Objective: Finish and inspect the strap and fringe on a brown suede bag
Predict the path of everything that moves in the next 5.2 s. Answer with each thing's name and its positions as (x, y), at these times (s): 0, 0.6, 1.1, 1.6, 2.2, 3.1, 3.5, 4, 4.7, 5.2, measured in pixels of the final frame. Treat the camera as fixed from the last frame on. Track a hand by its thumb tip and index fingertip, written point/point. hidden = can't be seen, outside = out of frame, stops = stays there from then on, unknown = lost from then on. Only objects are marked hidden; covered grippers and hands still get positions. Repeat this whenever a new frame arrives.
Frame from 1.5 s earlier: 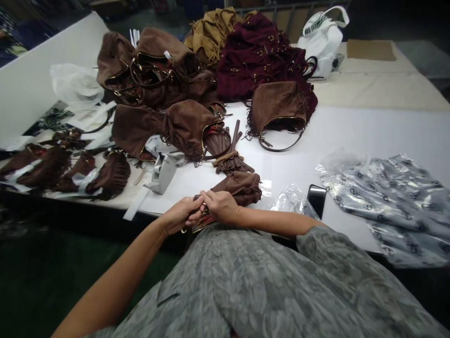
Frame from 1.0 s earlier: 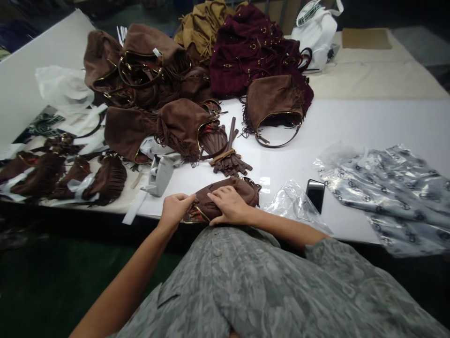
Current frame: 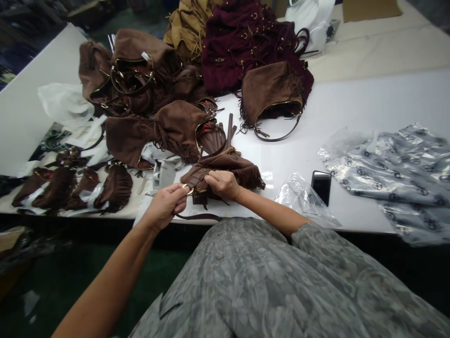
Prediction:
brown suede fringed bag: (225, 176) (227, 190) (228, 197) (225, 205) (219, 212) (234, 220) (227, 219) (225, 223) (218, 224) (211, 217)
brown leather strap: (193, 217) (182, 215) (188, 202) (184, 204) (177, 200) (190, 209) (193, 211) (192, 217) (197, 229) (159, 208)
left hand: (192, 188)/(183, 193) (188, 215)/(184, 216) (194, 206)/(193, 194) (193, 206)/(191, 202) (195, 206)/(191, 198) (210, 217)/(201, 217) (207, 212)/(203, 205) (205, 222)/(206, 214) (205, 228)/(200, 240) (196, 219)/(195, 219)
right hand: (206, 181)/(206, 185) (199, 226)/(181, 200) (199, 206)/(198, 202) (195, 212)/(193, 204) (185, 191)/(197, 199) (199, 206)/(209, 209) (197, 197)/(210, 208) (193, 202)/(210, 214) (192, 213)/(209, 223) (196, 204)/(195, 203)

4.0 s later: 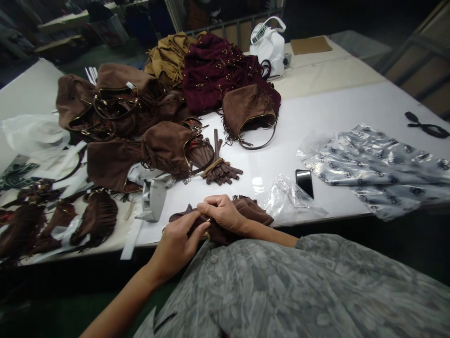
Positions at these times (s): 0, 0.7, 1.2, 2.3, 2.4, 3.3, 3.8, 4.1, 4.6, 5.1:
brown suede fringed bag: (226, 221) (220, 224) (213, 217) (215, 205) (216, 203) (219, 198) (223, 195) (229, 209) (224, 207) (221, 208)
brown leather strap: (194, 221) (200, 233) (162, 216) (188, 191) (186, 190) (185, 190) (191, 195) stops
left hand: (208, 223)/(207, 217) (208, 230)/(204, 244) (199, 221)/(197, 224) (200, 195)/(192, 188) (200, 193)/(191, 188) (197, 184)/(195, 188) (195, 205)/(187, 205) (199, 205)/(194, 197) (201, 198)/(195, 195) (182, 195)/(181, 199)
right hand: (196, 203)/(212, 215) (195, 215)/(212, 224) (199, 204)/(195, 207) (195, 179)/(199, 192) (194, 177)/(198, 190) (201, 180)/(198, 180) (200, 201)/(203, 202) (199, 195)/(205, 200) (203, 185)/(205, 193) (202, 183)/(210, 193)

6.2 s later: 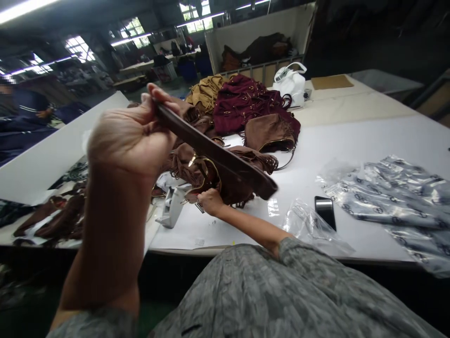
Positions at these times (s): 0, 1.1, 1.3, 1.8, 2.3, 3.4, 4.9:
brown suede fringed bag: (221, 180) (230, 212) (227, 212) (222, 210) (227, 212) (248, 230) hidden
brown leather strap: (214, 150) (207, 196) (204, 195) (197, 193) (198, 206) (214, 233) (209, 240)
right hand: (202, 200)/(199, 201) (231, 206)/(224, 200) (224, 205)/(222, 200) (218, 189)/(218, 192) (215, 199)/(221, 202) (230, 228)/(228, 231) unknown

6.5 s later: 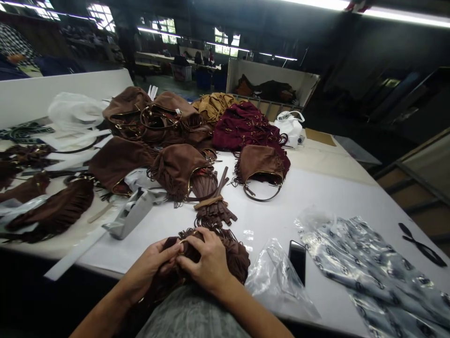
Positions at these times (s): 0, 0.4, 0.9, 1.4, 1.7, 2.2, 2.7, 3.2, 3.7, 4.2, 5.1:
brown suede fringed bag: (207, 258) (209, 257) (211, 261) (215, 261) (211, 265) (215, 257) (215, 258) (218, 257) (219, 257) (218, 258) (207, 262)
brown leather strap: (167, 252) (167, 254) (171, 257) (180, 251) (160, 266) (171, 263) (164, 262) (170, 264) (171, 270) (176, 262) (111, 279)
left hand: (182, 243)/(181, 252) (185, 246)/(185, 249) (193, 244)/(185, 256) (203, 243)/(197, 249) (202, 247)/(189, 255) (205, 239)/(194, 249) (207, 238)/(196, 244) (200, 245)/(195, 250) (201, 248)/(198, 252) (194, 254)/(192, 246) (138, 246)/(141, 261)
right hand: (178, 261)/(184, 241) (185, 252)/(189, 246) (186, 261)/(192, 236) (200, 244)/(201, 243) (196, 255)/(196, 254) (196, 252)/(198, 241) (194, 249)/(198, 246) (197, 250)/(200, 254) (200, 248)/(199, 246) (197, 248)/(197, 245) (194, 255)/(193, 250)

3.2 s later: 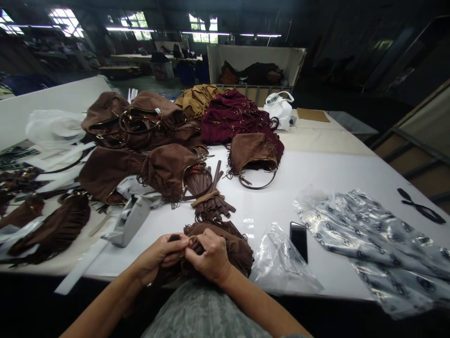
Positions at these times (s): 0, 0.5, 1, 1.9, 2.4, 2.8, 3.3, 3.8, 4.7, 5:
brown suede fringed bag: (213, 250) (214, 249) (214, 250) (203, 256) (207, 254) (208, 252) (216, 247) (215, 247) (221, 242) (224, 241)
brown leather strap: (162, 265) (164, 270) (170, 261) (90, 290) (122, 285) (141, 268) (161, 293) (155, 301) (174, 287) (178, 285)
left hand: (190, 242)/(188, 247) (192, 244)/(192, 248) (188, 251)/(187, 243) (114, 254)/(124, 267) (166, 254)/(161, 270) (199, 238)/(197, 243) (194, 255)/(185, 272) (190, 257)/(183, 276) (204, 233)/(200, 243) (207, 239)/(204, 246)
right hand: (190, 246)/(195, 249) (193, 244)/(192, 242) (191, 244)/(191, 241) (189, 251)/(188, 247) (181, 263)/(179, 258) (187, 265)/(183, 260) (189, 280)/(188, 273) (186, 286)/(185, 275) (203, 254)/(210, 237) (199, 251)/(215, 222)

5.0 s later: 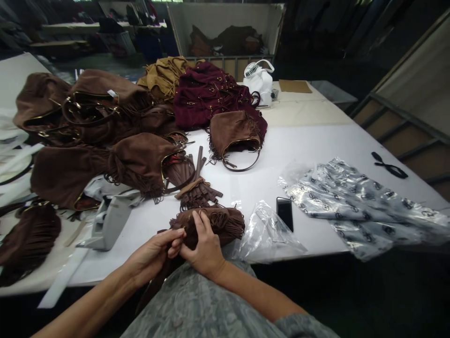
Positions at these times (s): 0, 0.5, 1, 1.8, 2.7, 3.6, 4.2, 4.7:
brown suede fringed bag: (207, 229) (211, 218) (203, 222) (196, 225) stops
brown leather strap: (155, 284) (167, 268) (157, 280) (184, 259) (174, 267) (181, 256) (130, 277) (117, 282)
left hand: (185, 231)/(183, 238) (201, 223)/(185, 239) (199, 237)/(187, 255) (195, 245)/(181, 261) (192, 245)/(190, 262) (194, 252)/(192, 259) (157, 219)/(160, 228) (170, 243)/(157, 260)
right hand: (181, 244)/(196, 212) (193, 225)/(192, 208) (193, 246)/(187, 242) (187, 262)/(191, 246) (194, 255)/(191, 255) (196, 255)/(190, 252) (198, 260)/(195, 261) (195, 263)/(192, 265)

